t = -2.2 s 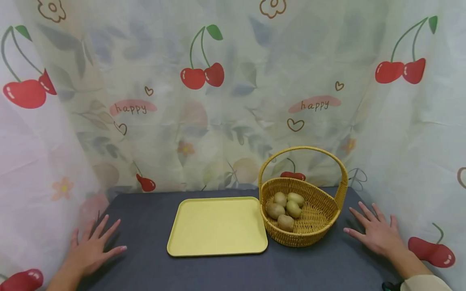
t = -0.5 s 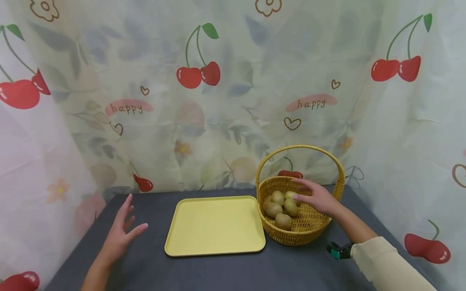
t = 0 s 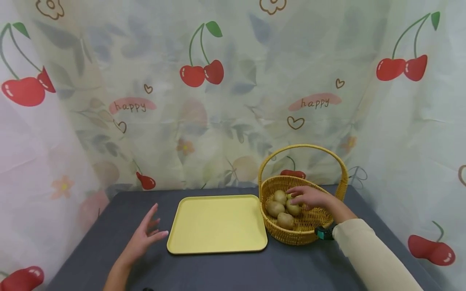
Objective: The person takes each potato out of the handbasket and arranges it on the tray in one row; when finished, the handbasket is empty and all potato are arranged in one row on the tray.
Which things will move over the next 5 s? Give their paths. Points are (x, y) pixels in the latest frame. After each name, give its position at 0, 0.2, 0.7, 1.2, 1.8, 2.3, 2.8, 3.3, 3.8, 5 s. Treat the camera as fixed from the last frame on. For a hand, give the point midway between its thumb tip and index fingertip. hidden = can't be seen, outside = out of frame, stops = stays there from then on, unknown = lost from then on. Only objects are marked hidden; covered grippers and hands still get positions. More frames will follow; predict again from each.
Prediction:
yellow-brown potato: (293, 208) (293, 208) (291, 208) (291, 209) (290, 207) (286, 203) (269, 200) (241, 208) (214, 225) (178, 236)
left hand: (166, 213) (170, 216) (177, 227) (178, 232) stops
right hand: (286, 196) (282, 204) (283, 207) (284, 207) (284, 206) (281, 199) (263, 198) (235, 207) (210, 224) (176, 231)

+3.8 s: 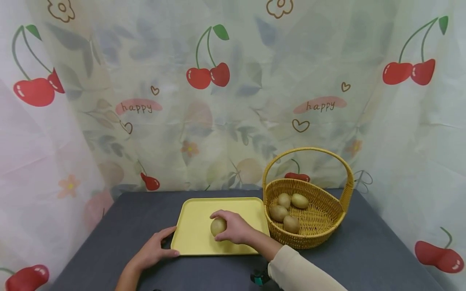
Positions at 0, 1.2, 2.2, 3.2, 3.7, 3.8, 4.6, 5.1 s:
yellow-brown potato: (218, 227) (182, 237) stops
right hand: (214, 225) (180, 232) (208, 229) (258, 209) (275, 190) (277, 187) (286, 195) (292, 201)

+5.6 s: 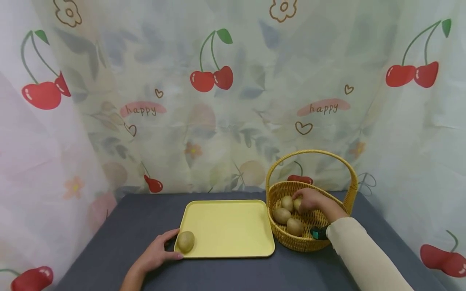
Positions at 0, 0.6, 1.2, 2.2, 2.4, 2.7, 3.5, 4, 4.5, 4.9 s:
yellow-brown potato: (299, 205) (295, 206) (282, 207) (236, 214) (227, 221) (213, 231) (201, 240) stops
right hand: (295, 203) (287, 204) (276, 206) (231, 213) (222, 220) (210, 229) (199, 235) (200, 234) (209, 218) (230, 206)

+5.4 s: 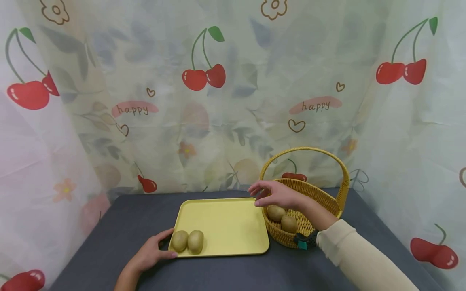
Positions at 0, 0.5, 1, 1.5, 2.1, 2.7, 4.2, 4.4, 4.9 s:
yellow-brown potato: (289, 224) (289, 224) (289, 224) (289, 224) (288, 224) (274, 202) (212, 242) stops
right hand: (251, 196) (271, 200) (278, 209) (278, 223) (279, 221) (271, 199) (209, 235) (208, 234) (217, 226)

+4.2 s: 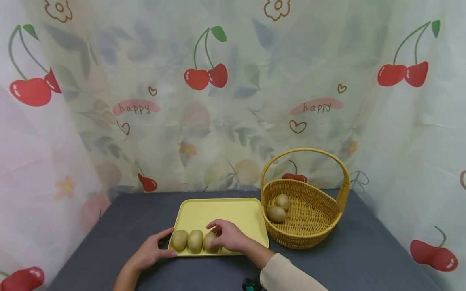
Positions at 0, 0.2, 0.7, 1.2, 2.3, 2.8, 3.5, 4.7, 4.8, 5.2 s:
yellow-brown potato: (277, 214) (277, 214) (277, 214) (277, 214) (277, 214) (277, 214) (278, 210) (241, 225) (238, 228) (230, 241)
right hand: (209, 234) (208, 234) (217, 226) (243, 207) (271, 204) (270, 212) (274, 209) (238, 221) (235, 225) (228, 234)

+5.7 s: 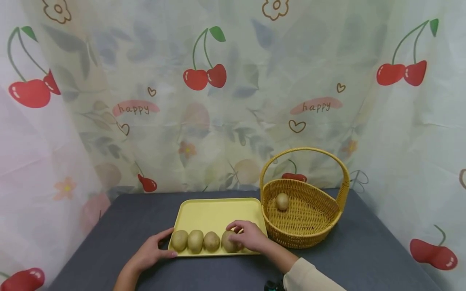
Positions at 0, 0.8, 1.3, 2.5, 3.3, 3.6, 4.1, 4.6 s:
right hand: (228, 231) (232, 230) (230, 231) (275, 193) (275, 199) (274, 205) (275, 203) (273, 199)

